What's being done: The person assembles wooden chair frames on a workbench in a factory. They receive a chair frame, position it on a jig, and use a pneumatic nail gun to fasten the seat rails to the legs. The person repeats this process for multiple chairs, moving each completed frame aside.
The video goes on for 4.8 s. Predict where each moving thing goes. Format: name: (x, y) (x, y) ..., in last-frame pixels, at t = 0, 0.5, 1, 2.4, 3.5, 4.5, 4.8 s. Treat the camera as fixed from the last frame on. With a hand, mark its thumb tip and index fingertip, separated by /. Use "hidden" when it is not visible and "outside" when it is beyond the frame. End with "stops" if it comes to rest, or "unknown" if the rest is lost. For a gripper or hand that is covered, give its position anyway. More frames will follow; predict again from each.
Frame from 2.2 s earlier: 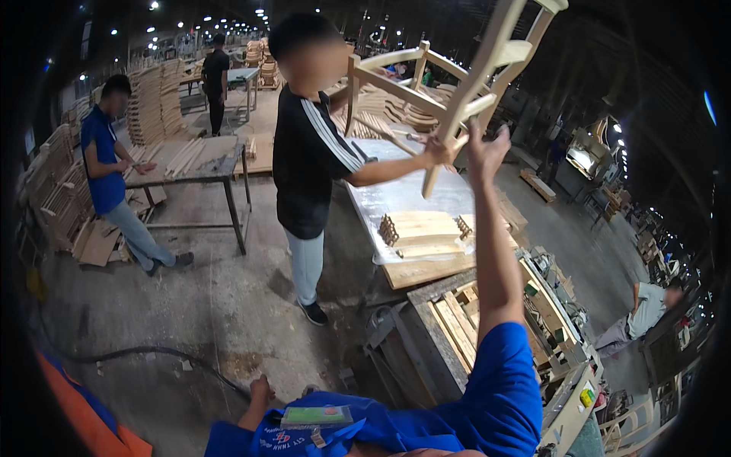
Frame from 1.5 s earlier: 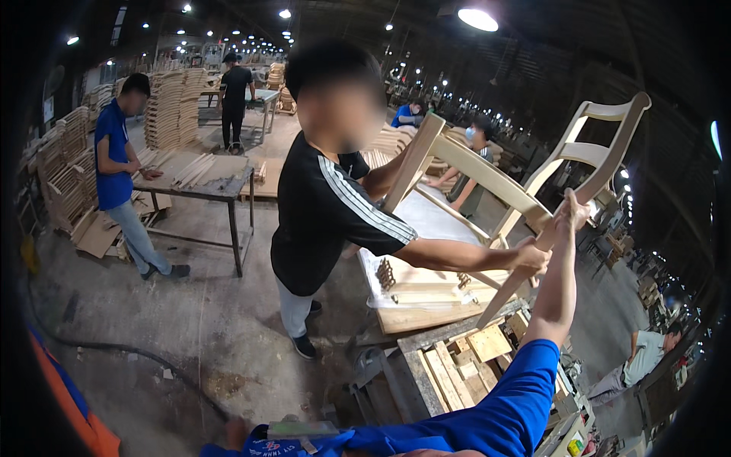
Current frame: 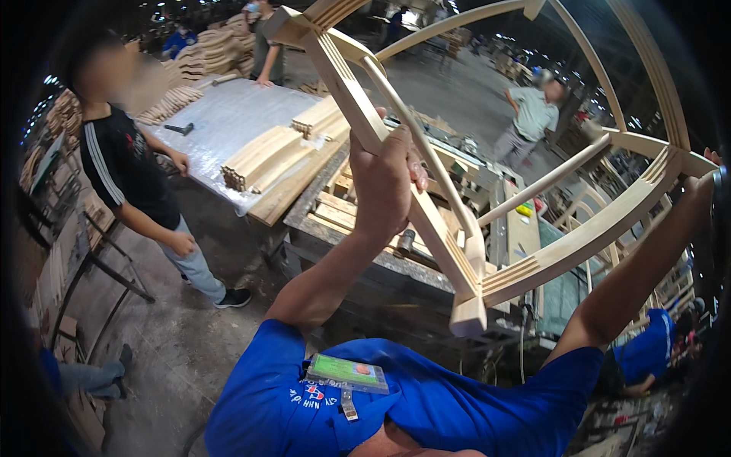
wooden chair frame: (594, 63) (577, 82) (566, 95) (486, 125) (452, 162) (436, 160) (431, 155)
left hand: (405, 136)/(387, 113) (388, 252)/(373, 247) (441, 118)/(438, 127) (438, 157)/(431, 162) (409, 188)/(405, 192) (382, 187)/(388, 170) (377, 180)/(384, 164)

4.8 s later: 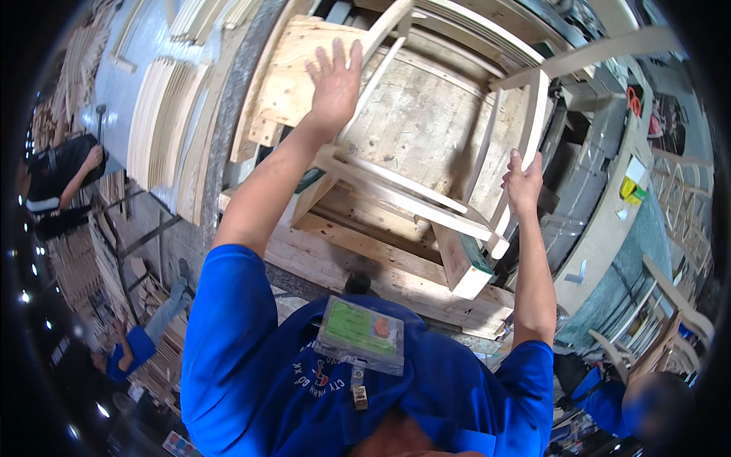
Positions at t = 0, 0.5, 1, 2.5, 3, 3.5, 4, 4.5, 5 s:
wooden chair frame: (477, 32) (481, 36) (480, 40) (475, 44) (485, 33) (473, 32) (463, 29) stops
left hand: (343, 81)/(355, 42) (344, 94)/(354, 55) (331, 109)/(343, 66) (333, 114)/(321, 69) (350, 97)/(327, 61) (355, 91)/(339, 63) (355, 82)/(323, 55) (357, 82)/(326, 53) (356, 80)/(331, 54)
right hand: (513, 150)/(518, 155) (513, 160)/(520, 161) (523, 181)/(503, 179) (526, 107)/(511, 106) (490, 141)/(478, 137) (540, 186)/(531, 187) (513, 203)/(511, 195) (538, 333)/(550, 340) (544, 331)/(546, 338)

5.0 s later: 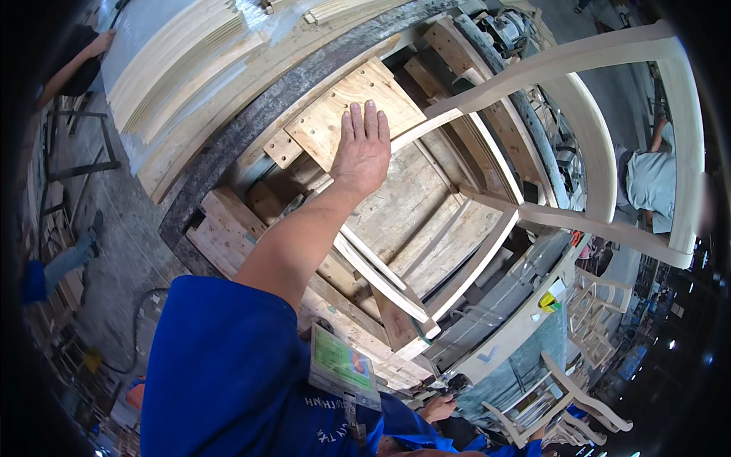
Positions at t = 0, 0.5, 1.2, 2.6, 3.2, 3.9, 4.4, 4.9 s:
wooden chair frame: (496, 154) (496, 160) (493, 162) (502, 167) (504, 179) (503, 179) (516, 198) (500, 181)
black rubber mallet: (315, 329) (315, 329) (315, 329) (315, 329) (315, 329) (348, 352) (447, 368) outside
left hand: (384, 148)/(377, 112) (382, 145)/(385, 112) (387, 146)/(390, 114) (385, 240)/(382, 219) (389, 239)/(374, 221) (389, 235)/(375, 218) (398, 242)/(383, 229) (386, 237)/(371, 226)
right hand: (454, 392)/(453, 398) (453, 394)/(451, 399) (451, 398)/(449, 403) (437, 404)/(448, 403) (470, 411)/(470, 408) (344, 376)/(347, 372) (419, 366)/(408, 364) unknown

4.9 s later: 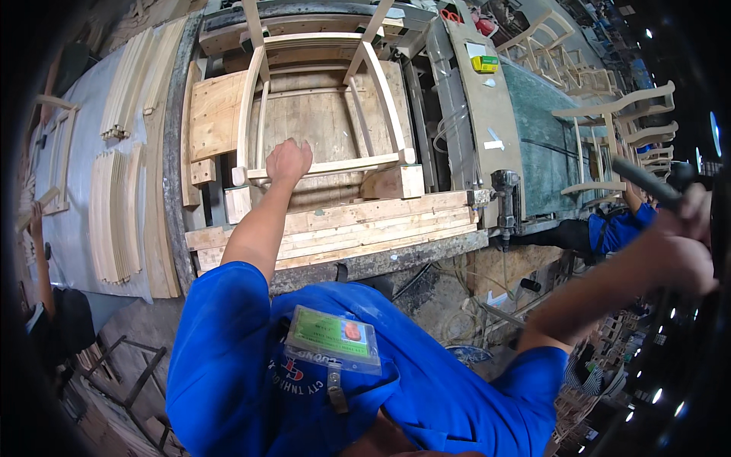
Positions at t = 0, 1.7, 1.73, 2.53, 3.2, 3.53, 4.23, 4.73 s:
black rubber mallet: (662, 189) (351, 240) (351, 240) (351, 240) (351, 240) (351, 240) (351, 240) hidden
pneumatic nail gun: (506, 198) (506, 198) (506, 198) (506, 198) (506, 198) (506, 198) (499, 187) (518, 181)
left hand: (303, 144)/(292, 152) (295, 149)/(282, 154) (295, 150)/(282, 154) (293, 152)/(282, 157) (296, 149)/(286, 153) (298, 151)/(288, 153) (330, 151)/(321, 148) (374, 243)/(363, 237)
right hand: (701, 235)/(686, 199) (399, 231)/(404, 214) (401, 221)/(406, 204) (384, 164)/(397, 141) (389, 162)/(400, 140) (389, 161)/(401, 139) (498, 195)/(507, 187) (515, 179)/(524, 175)

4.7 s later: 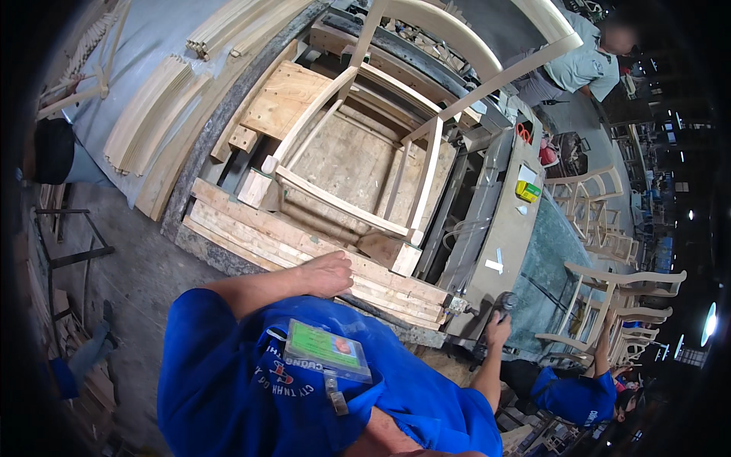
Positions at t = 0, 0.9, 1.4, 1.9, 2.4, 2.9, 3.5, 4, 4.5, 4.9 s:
pneumatic nail gun: (499, 312) (416, 199) (411, 203) (412, 201) (407, 166) (418, 131) (417, 127) (396, 101) (389, 91) (391, 89)
left hand: (346, 294)/(340, 284) (434, 216)/(449, 225) (420, 213)/(440, 224) (425, 216)/(447, 226) (361, 164)/(386, 181) (391, 120)/(397, 127) (393, 116)/(399, 124) (362, 112)/(375, 111) (362, 106)/(372, 100) (364, 105)/(375, 100)
right hand: (497, 309)/(507, 309) (412, 185)/(415, 202) (402, 187)/(407, 205) (407, 187)/(411, 205) (406, 175)/(412, 165) (400, 144)/(411, 135) (406, 141)/(415, 130) (391, 121)/(376, 109) (387, 112)/(376, 101) (390, 110)/(380, 100)

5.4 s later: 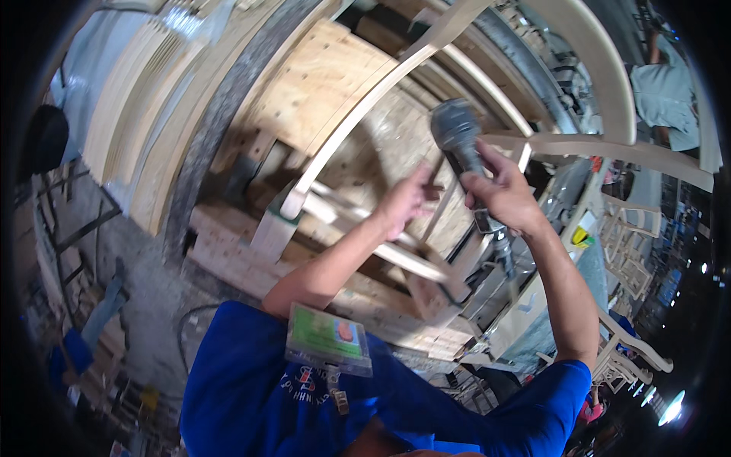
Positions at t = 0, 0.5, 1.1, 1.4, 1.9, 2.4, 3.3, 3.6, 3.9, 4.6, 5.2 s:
pneumatic nail gun: (466, 154) (362, 207) (365, 209) (363, 210) (379, 209) (401, 143) (385, 118) (383, 132) (355, 174) (342, 179) (410, 163)
left hand: (423, 163)/(440, 176) (342, 223)/(350, 222) (342, 225)/(351, 226) (341, 230)/(351, 229) (362, 226)/(367, 229) (397, 85)/(389, 48) (395, 88)/(394, 53) (394, 86)/(392, 54) (400, 85)/(396, 55) (397, 86)/(392, 54) (394, 85)/(391, 53)
right hand: (467, 176)/(466, 148) (390, 182)/(361, 187) (393, 183)/(368, 185) (393, 184)/(367, 186) (407, 193)/(391, 195) (404, 126)/(393, 139) (386, 106)/(377, 114) (391, 113)/(393, 131) (354, 152)/(365, 133) (328, 158)/(335, 140) (411, 147)/(398, 155)

